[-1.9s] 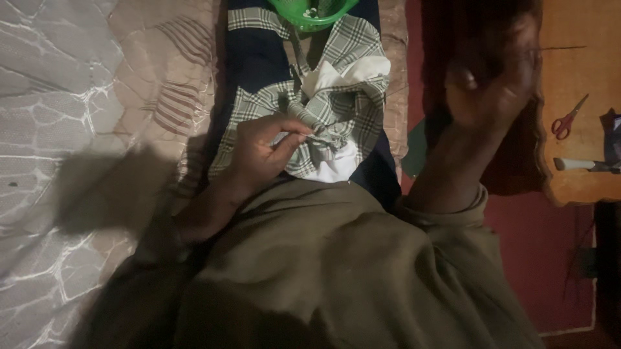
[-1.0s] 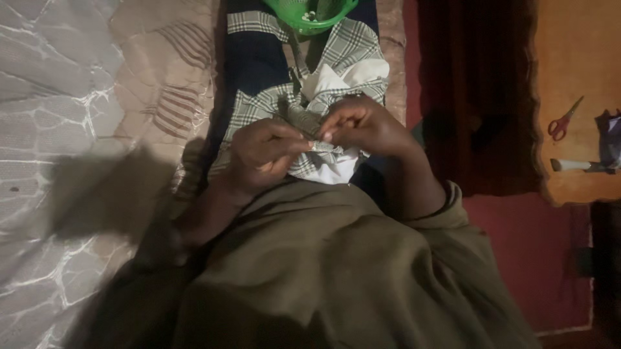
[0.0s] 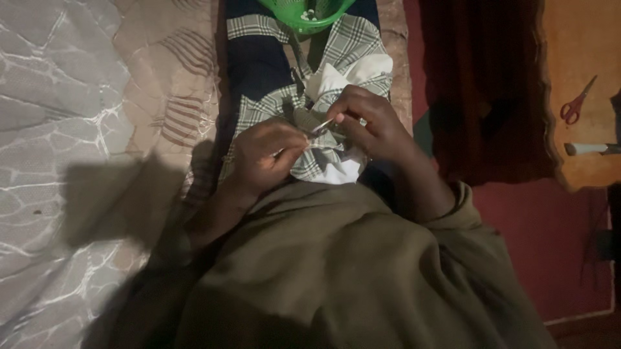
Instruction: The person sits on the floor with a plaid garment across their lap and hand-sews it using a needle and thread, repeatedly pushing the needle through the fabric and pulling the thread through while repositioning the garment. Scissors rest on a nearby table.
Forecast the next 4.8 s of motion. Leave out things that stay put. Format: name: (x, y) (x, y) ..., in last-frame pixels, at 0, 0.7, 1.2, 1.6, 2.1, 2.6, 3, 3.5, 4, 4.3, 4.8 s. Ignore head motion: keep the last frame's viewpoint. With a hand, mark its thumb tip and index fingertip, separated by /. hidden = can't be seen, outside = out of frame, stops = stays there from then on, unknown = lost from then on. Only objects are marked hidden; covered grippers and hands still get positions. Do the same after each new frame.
plaid garment: (312, 112) (318, 117) (315, 115) (316, 109) (314, 143) (313, 137) (316, 111) (317, 110) (316, 111) (322, 114) (318, 108)
sewing needle with thread: (322, 125) (328, 136) (320, 143) (316, 142) hidden hidden hidden hidden hidden (437, 50) hidden
left hand: (305, 141)/(303, 140) (311, 154)/(309, 152) (309, 146)/(307, 144) (312, 145)/(307, 144) (301, 132)/(299, 134) (298, 127)/(297, 128) (300, 127)/(302, 126) (301, 128)/(300, 132) (300, 128)/(301, 131) (297, 128)/(300, 128) (298, 133)/(300, 133)
right hand: (338, 116)/(332, 117) (339, 130)/(337, 130) (329, 138)/(326, 144) (323, 140)/(320, 147) (324, 130)/(315, 127) (326, 117)/(325, 102) (308, 140)/(312, 130) (318, 134)/(323, 124) (330, 125)/(331, 126) (405, 86)/(399, 80) (319, 140)/(320, 123)

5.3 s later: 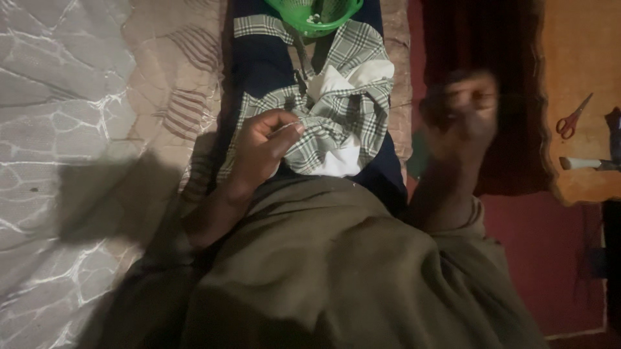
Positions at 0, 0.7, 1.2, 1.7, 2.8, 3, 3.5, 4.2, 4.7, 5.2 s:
sewing needle with thread: hidden hidden hidden (324, 130) (324, 135) (321, 134) (317, 132) (309, 138) (309, 141) (314, 143)
left hand: (299, 128)/(300, 131) (293, 122)/(294, 127) (295, 123)/(295, 127) (297, 126)/(296, 131) (295, 126)/(293, 120) (297, 127)/(294, 121) (297, 127)/(293, 123) (302, 141)/(300, 137) (301, 134)/(296, 132) (307, 146)/(307, 146)
right hand: (463, 97)/(457, 99) (597, 125)/(617, 93) (354, 134)/(359, 105) (333, 124)/(331, 125) (332, 137)/(327, 133) (331, 138)/(325, 132) (325, 138)/(320, 131) (319, 144)/(312, 138) (315, 150)/(316, 152) (312, 151)/(317, 165)

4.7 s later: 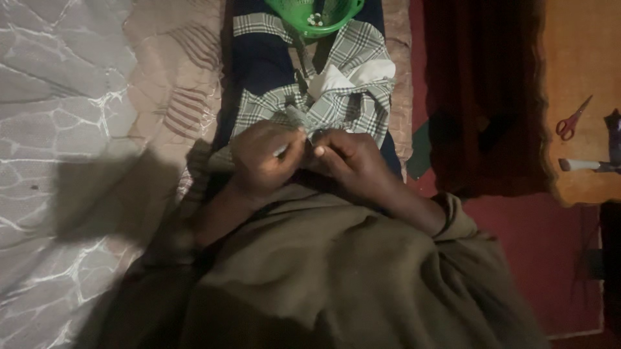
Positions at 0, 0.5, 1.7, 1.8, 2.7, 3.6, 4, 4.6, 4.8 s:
plaid garment: (322, 111) (323, 113) (318, 114) (318, 114) (307, 109) (324, 113) (325, 112) (314, 110) (316, 111)
left hand: (303, 134)/(298, 132) (309, 146)/(308, 147) (318, 153)/(314, 150) (316, 145)/(313, 143) (313, 143)/(309, 138) (299, 126)/(296, 124) (294, 120)/(292, 118) (306, 148)/(311, 144) (305, 148)/(311, 145)
right hand: (316, 151)/(318, 152) (314, 152)/(318, 166) (333, 100)/(339, 109) (342, 98)/(341, 102) (323, 122)/(321, 128) (620, 56)/(595, 34) outside (328, 134)/(320, 128) (327, 143)/(323, 138)

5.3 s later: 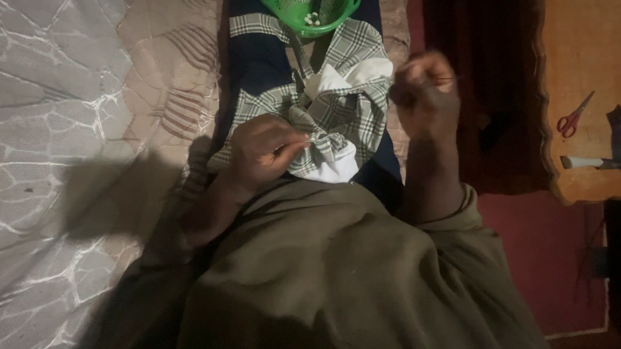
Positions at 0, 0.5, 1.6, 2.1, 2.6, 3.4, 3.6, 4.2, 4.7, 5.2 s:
left hand: (306, 143)/(304, 136) (298, 132)/(296, 128) (279, 120)/(266, 119) (274, 125)/(284, 119) (286, 152)/(283, 137) (329, 138)/(325, 122) (316, 140)/(317, 132) (306, 167)/(313, 163) (312, 166)/(314, 160) (312, 166)/(312, 161)
right hand: (414, 74)/(413, 80) (338, 118)/(346, 89) (362, 110)/(360, 112) (366, 106)/(366, 109) (362, 116)/(363, 118) (356, 136)/(352, 130) (353, 142)/(349, 134) (414, 103)/(389, 82) (353, 136)/(347, 135) (350, 138)/(347, 138)

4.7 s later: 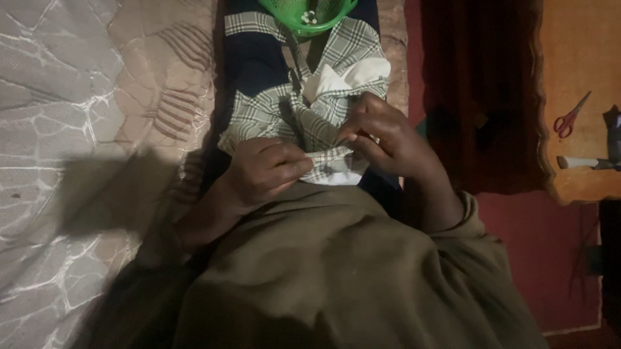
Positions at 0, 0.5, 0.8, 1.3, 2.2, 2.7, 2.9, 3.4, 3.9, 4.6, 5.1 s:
plaid garment: (316, 118) (316, 119) (315, 120) (306, 117) (314, 143) (316, 130) (310, 131) (313, 110) (311, 107) (303, 108) (312, 118)
sewing needle with thread: (336, 147) (335, 149) (330, 154) (321, 147) hidden hidden hidden hidden hidden hidden hidden
left hand: (307, 169)/(310, 162) (308, 169)/(308, 164) (311, 163)/(307, 158) (310, 150)/(307, 145) (300, 133)/(299, 133) (298, 132)/(301, 132) (296, 129)/(299, 130) (301, 132)/(305, 135) (301, 132)/(302, 130) (300, 130)/(303, 129) (301, 124)/(304, 127)
right hand: (349, 138)/(344, 137) (346, 140)/(343, 140) (341, 145)/(337, 144) (329, 138)/(327, 145) (314, 132)/(309, 133) (328, 123)/(326, 118) (326, 127)/(330, 108) (314, 139)/(319, 132) (311, 130)/(313, 123) (307, 128)/(313, 123) (331, 120)/(335, 119)

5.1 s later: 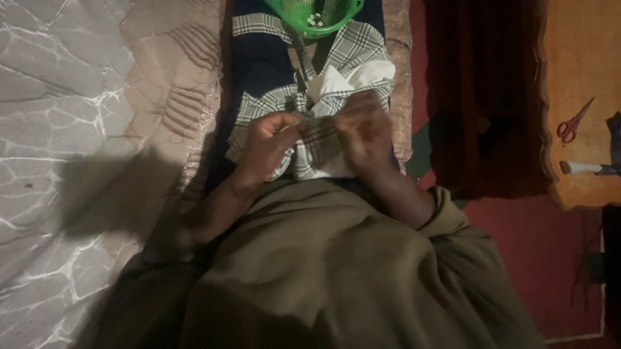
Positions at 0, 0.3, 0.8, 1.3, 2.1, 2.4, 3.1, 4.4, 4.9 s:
sewing needle with thread: hidden hidden hidden hidden hidden hidden (488, 149) (343, 124) (327, 134)
left hand: (306, 125)/(309, 127) (300, 123)/(303, 123) (299, 126)/(302, 126) (299, 130)/(303, 130) (299, 130)/(301, 131) (298, 131)/(302, 130) (298, 127)/(300, 131) (296, 129)/(296, 127) (295, 129)/(296, 127)
right hand: (335, 120)/(339, 119) (365, 99)/(365, 94) (470, 76)/(472, 68) (323, 129)/(323, 118) (393, 110)/(407, 81) (314, 137)/(316, 123) (429, 129)/(429, 132) (354, 115)/(347, 118) (334, 137)/(331, 130)

